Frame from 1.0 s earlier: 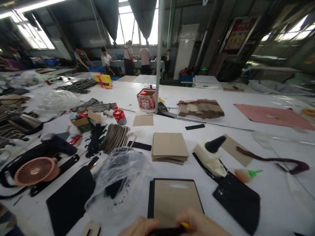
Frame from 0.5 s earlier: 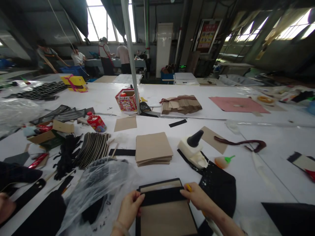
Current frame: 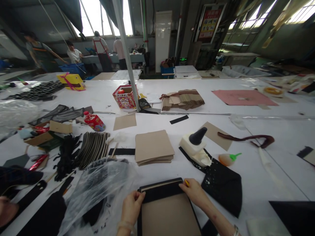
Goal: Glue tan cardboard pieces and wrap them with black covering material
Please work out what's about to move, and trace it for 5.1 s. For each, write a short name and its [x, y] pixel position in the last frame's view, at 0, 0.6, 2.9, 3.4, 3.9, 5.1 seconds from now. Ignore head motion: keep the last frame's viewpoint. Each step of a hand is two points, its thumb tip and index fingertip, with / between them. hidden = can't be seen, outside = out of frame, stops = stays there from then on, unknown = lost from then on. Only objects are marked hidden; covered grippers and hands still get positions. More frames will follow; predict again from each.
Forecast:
yellow-handled glue brush: [187, 183] [186, 183] [186, 211] [197, 218] [207, 224] [197, 158]
black rectangular cover panel: hidden hidden hidden hidden [170, 225] [163, 189]
right hand: [181, 184]/[186, 190] [181, 184]/[185, 190] [173, 214]/[178, 213] unknown

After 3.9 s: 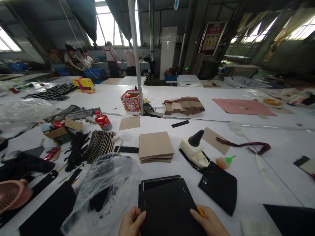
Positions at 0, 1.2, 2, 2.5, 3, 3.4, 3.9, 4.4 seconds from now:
yellow-handled glue brush: [201, 212] [193, 153] [148, 134] [164, 126] [155, 129] [171, 127] [183, 146] [214, 165]
black rectangular cover panel: [168, 208] [163, 176] stops
left hand: [146, 211]/[142, 221] [162, 173]/[160, 162] [160, 155]/[161, 152] [160, 154]/[160, 151] [160, 154]/[161, 151] [157, 154]/[160, 149] [157, 153]/[160, 150] [154, 146]/[156, 148]
right hand: [188, 209]/[192, 220] [183, 143]/[190, 152] [147, 130]/[148, 132] [162, 126]/[163, 128] [156, 126]/[156, 129] [168, 128]/[168, 130] [181, 147]/[182, 150] [213, 158]/[214, 168]

